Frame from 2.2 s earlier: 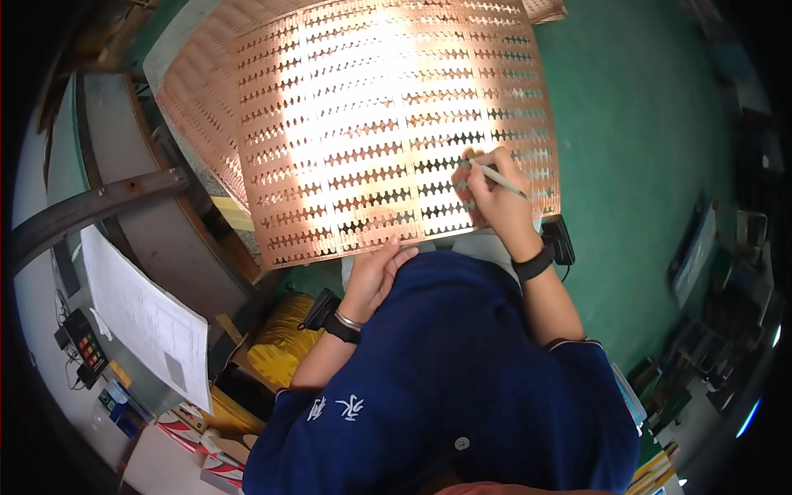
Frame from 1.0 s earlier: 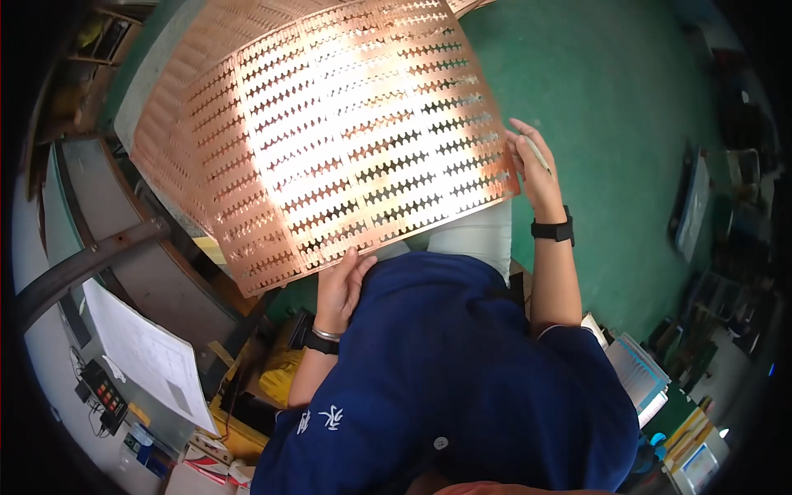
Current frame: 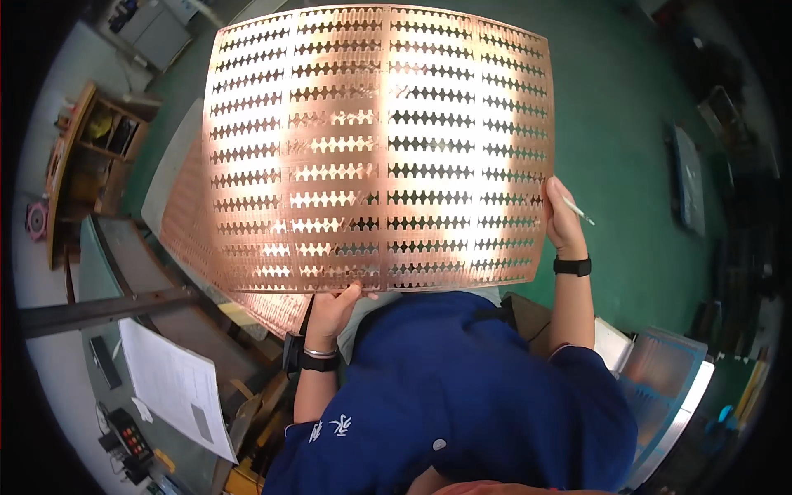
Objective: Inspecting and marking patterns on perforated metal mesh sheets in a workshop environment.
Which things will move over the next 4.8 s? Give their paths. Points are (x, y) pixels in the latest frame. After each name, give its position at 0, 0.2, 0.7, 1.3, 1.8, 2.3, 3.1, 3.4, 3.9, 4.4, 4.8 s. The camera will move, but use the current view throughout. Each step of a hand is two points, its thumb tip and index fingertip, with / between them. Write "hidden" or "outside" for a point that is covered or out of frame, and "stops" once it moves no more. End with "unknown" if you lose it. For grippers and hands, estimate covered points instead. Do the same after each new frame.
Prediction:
perforated copper sheet: (384, 148) (411, 153) (435, 172) (586, 266) (521, 325) (540, 318) stops
perforated copper sheet: (192, 229) (192, 229) (192, 229) (192, 229) (192, 229) (192, 229) (192, 229) (207, 237) (251, 201) (386, 121) (431, 134)
white pen-shaped craft knife: (575, 209) (583, 244) (583, 281) (585, 331) (513, 390) (502, 343) (465, 225) (442, 238) (412, 213) (607, 176) (634, 182)
left hand: (356, 285)/(356, 260) (358, 282)/(359, 254) (362, 282)/(367, 257) (380, 264)/(387, 249) (378, 259)/(386, 245) (393, 257)/(404, 244) (310, 326)/(292, 309) (308, 327)/(301, 307) (393, 268)/(392, 240) (258, 227)/(254, 210) (260, 162)/(268, 159)
right hand: (554, 178)/(533, 169) (566, 210)/(551, 194) (577, 244)/(566, 226) (597, 305)/(599, 300) (524, 377)/(528, 372) (541, 390)/(550, 381) (448, 208)/(440, 197) (418, 223)/(410, 214) (382, 200)/(374, 192) (583, 145)/(567, 131) (615, 151)/(601, 136)

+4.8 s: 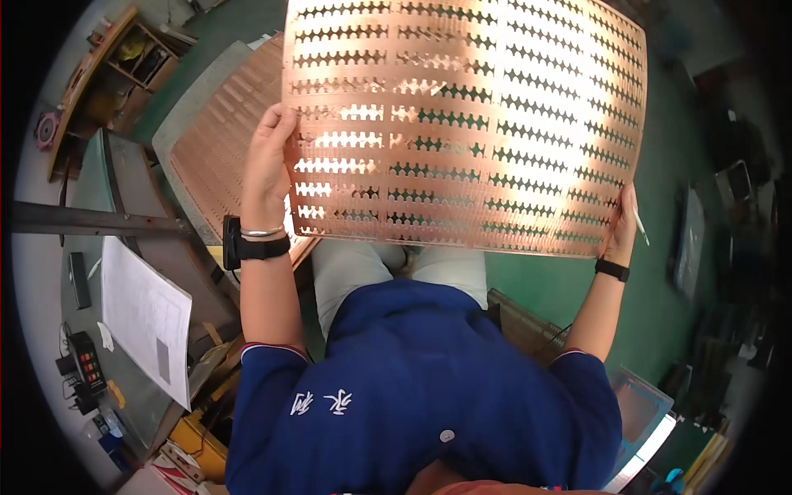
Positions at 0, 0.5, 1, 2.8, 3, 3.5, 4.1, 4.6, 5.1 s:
perforated copper sheet: (464, 124) (447, 122) (435, 97) (432, 98) (433, 110) (448, 131) (454, 128) (438, 121) (435, 104)
white pen-shaped craft knife: (640, 223) (640, 219) (630, 211) (691, 207) (655, 189) (622, 164) (614, 164) (639, 167) (660, 203)
left hand: (289, 108)/(298, 108) (255, 120)/(257, 111) (237, 135)/(243, 129) (226, 167)/(234, 170) (235, 167)/(242, 169) (248, 171)/(256, 174) (253, 170)/(261, 177) (265, 170)/(270, 177) (255, 155)/(262, 161)
right hand: (629, 189)/(619, 171) (622, 178)/(607, 162) (616, 178)/(600, 159) (702, 196)/(709, 152) (647, 152)/(644, 132) (602, 124)/(621, 121) (597, 124)/(617, 125) (632, 138)/(638, 128) (670, 176)/(667, 157)

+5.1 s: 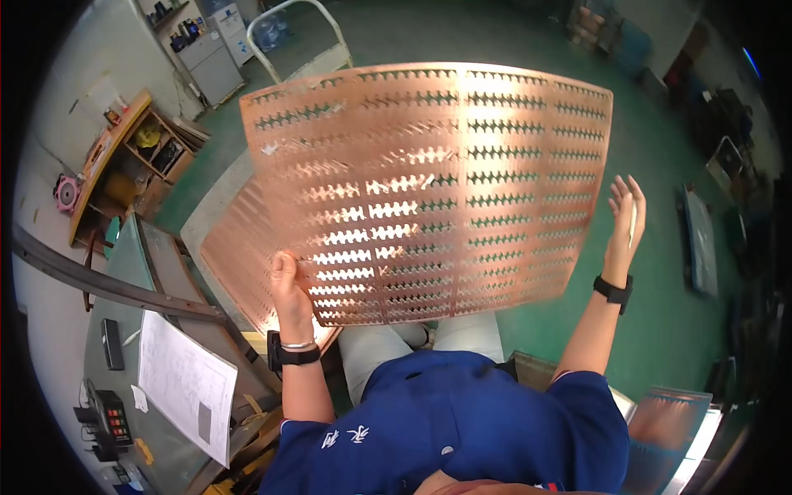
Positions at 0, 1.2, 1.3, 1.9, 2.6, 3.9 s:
perforated copper sheet: (427, 196) (403, 181) (395, 183) (387, 173) (422, 208) (412, 211)
white pen-shaped craft knife: (632, 223) (584, 222) (578, 222) (561, 227) (626, 268) (534, 269)
left hand: (287, 254)/(292, 258) (246, 245)/(252, 242) (248, 245)/(253, 241) (315, 85)/(300, 59) (419, 87)/(400, 105) (419, 98)/(395, 113)
right hand: (633, 195)/(629, 179) (572, 186)/(562, 179) (566, 187)/(556, 180) (550, 193)/(539, 185) (626, 263)/(632, 225) (517, 238)/(525, 226)

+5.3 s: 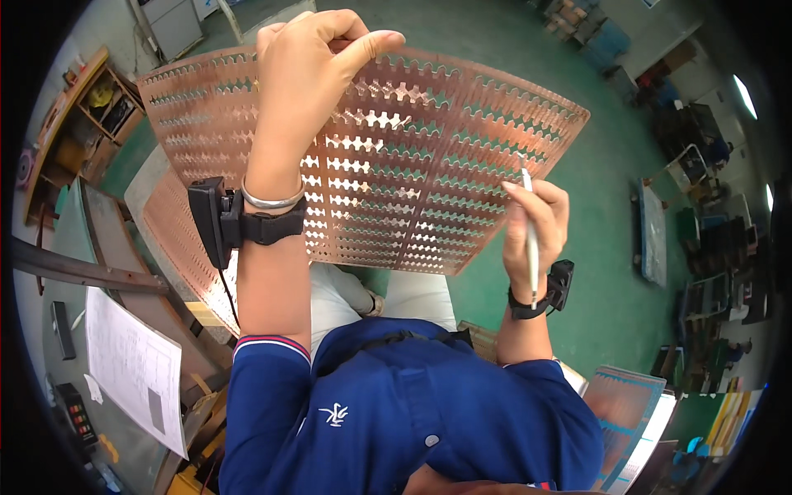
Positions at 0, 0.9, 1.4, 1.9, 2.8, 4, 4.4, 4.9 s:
white pen-shaped craft knife: (530, 229) (530, 233) (518, 265) (479, 255) (478, 259) (474, 256) (472, 252) (468, 251)
left hand: (397, 40)/(364, 54) (378, 40)/(342, 55) (370, 36)/(337, 55) (374, 39)/(347, 61) (368, 38)/(342, 60) (361, 30)/(339, 54) stops
right hand: (511, 205)/(510, 186) (516, 205)/(511, 195) (508, 245)/(515, 219) (465, 230)/(475, 223) (463, 229)/(470, 224) (458, 229)/(458, 218) stops

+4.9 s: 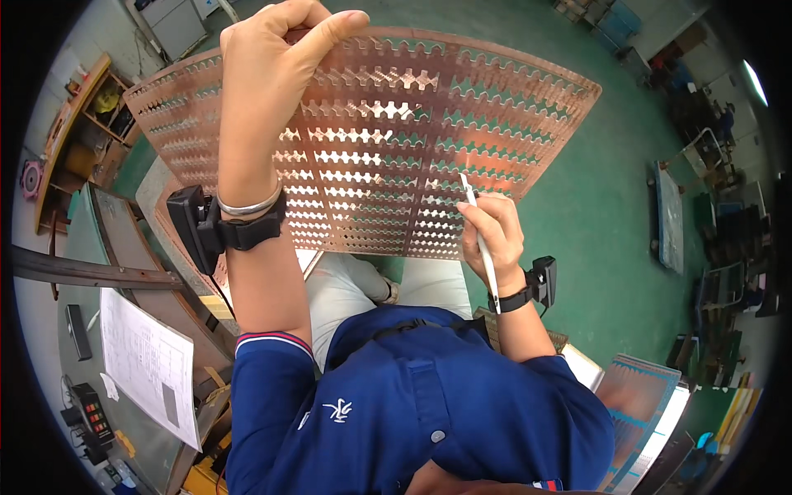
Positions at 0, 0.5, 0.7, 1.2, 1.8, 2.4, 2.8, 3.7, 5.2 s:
perforated copper sheet: (366, 146) (369, 150) (369, 151) (369, 152) (365, 158) (364, 163) (364, 161) (360, 155) (337, 140)
white pen-shaped craft knife: (481, 239) (495, 235) (501, 244) (552, 247) (507, 241) (505, 237) (507, 236) (496, 231) (521, 222)
left hand: (353, 17)/(334, 41) (357, 19)/(336, 43) (357, 22)/(335, 43) (361, 23)/(332, 48) (373, 32)/(339, 54) (377, 36)/(343, 56) (368, 35)/(338, 50) (361, 32)/(329, 50) (180, 82)/(155, 72)
right hand: (467, 217)/(465, 205) (483, 211)/(473, 201) (485, 218)/(479, 211) (543, 232)/(548, 206) (487, 211)/(500, 196) (487, 203)/(499, 190) (488, 203)/(500, 191) (481, 199)/(484, 189) (508, 188)/(500, 181)

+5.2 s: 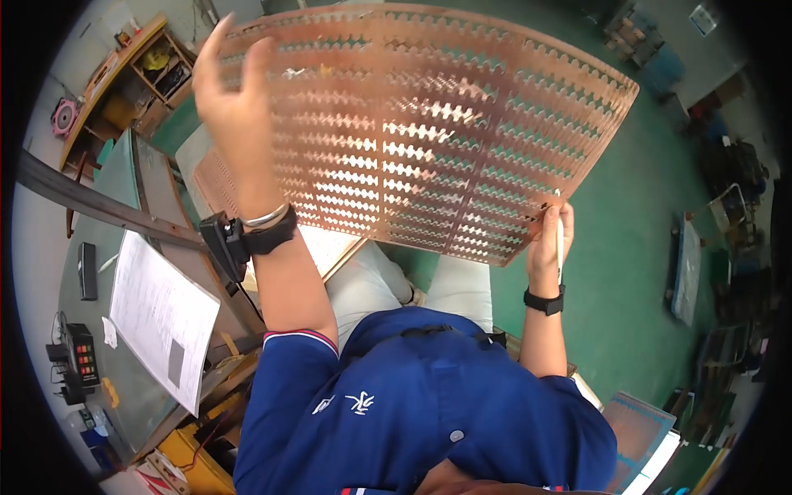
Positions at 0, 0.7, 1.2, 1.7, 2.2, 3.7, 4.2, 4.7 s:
perforated copper sheet: (402, 136) (417, 143) (447, 167) (457, 138) (454, 110) (482, 190) (460, 169) (441, 131)
white pen-shaped craft knife: (559, 241) (587, 204) (619, 212) (618, 224) (629, 223) hidden (624, 209) (609, 241)
left hand: (282, 39)/(256, 23) (271, 151)/(272, 149) (302, 155)/(304, 154) (317, 162)/(316, 161) (303, 155)/(304, 148) (316, 173)/(322, 152) (298, 185)/(296, 165) (272, 182)/(269, 162)
right hand: (553, 208)/(546, 201) (574, 169)/(568, 165) (604, 184)/(600, 176) (610, 196)/(605, 184) (626, 195)/(626, 182) (621, 185)/(601, 158) (637, 201)/(621, 172) (597, 220)/(602, 201)

